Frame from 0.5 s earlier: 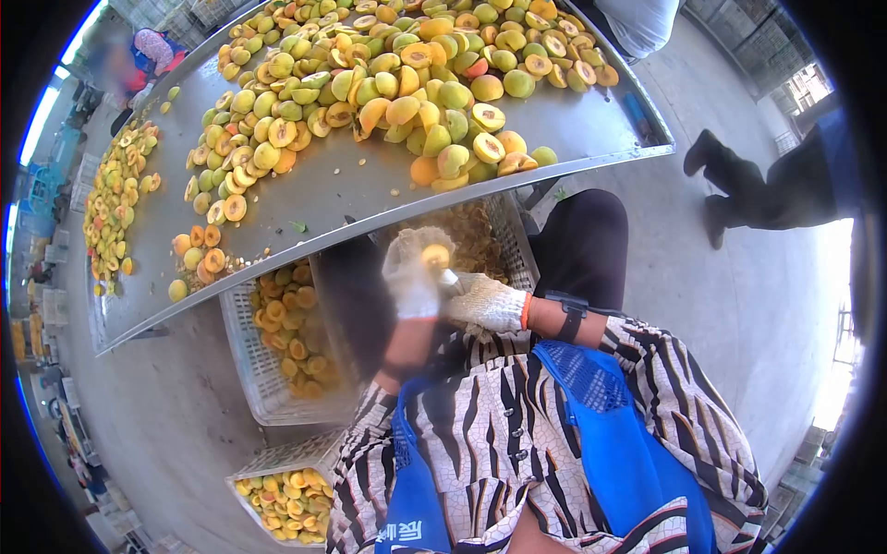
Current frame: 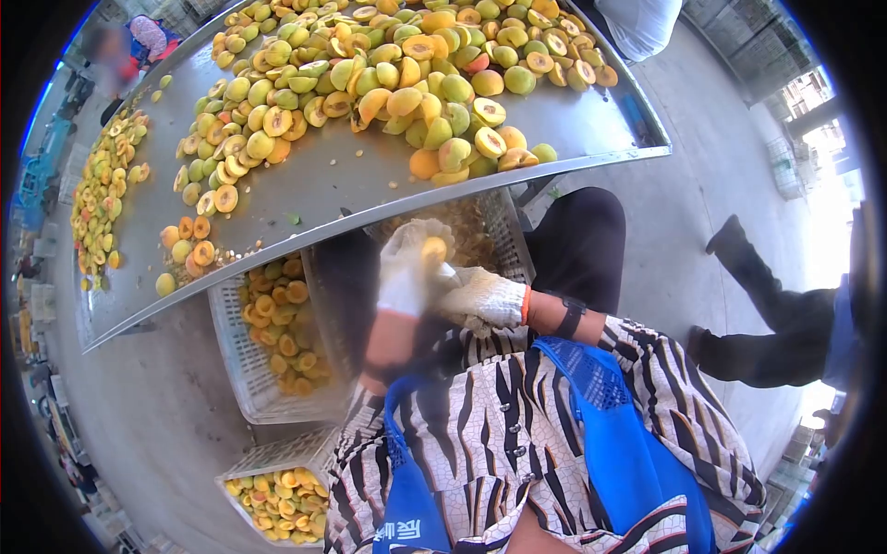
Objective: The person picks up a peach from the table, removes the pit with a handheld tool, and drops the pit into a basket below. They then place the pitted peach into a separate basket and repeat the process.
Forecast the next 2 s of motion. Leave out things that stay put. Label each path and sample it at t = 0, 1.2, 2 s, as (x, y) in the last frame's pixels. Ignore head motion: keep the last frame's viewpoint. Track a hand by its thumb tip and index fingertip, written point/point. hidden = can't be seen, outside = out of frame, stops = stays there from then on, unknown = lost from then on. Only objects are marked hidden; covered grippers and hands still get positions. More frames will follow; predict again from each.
yellow peach half: (434, 249) (353, 265) hidden
metal pitting tool: (446, 273) (450, 271) (469, 248)
left hand: (426, 225)/(439, 230) (311, 248)/(336, 243) (428, 106)/(422, 79)
right hand: (443, 303)/(448, 311) (455, 290)/(457, 278) (471, 258)/(466, 252)

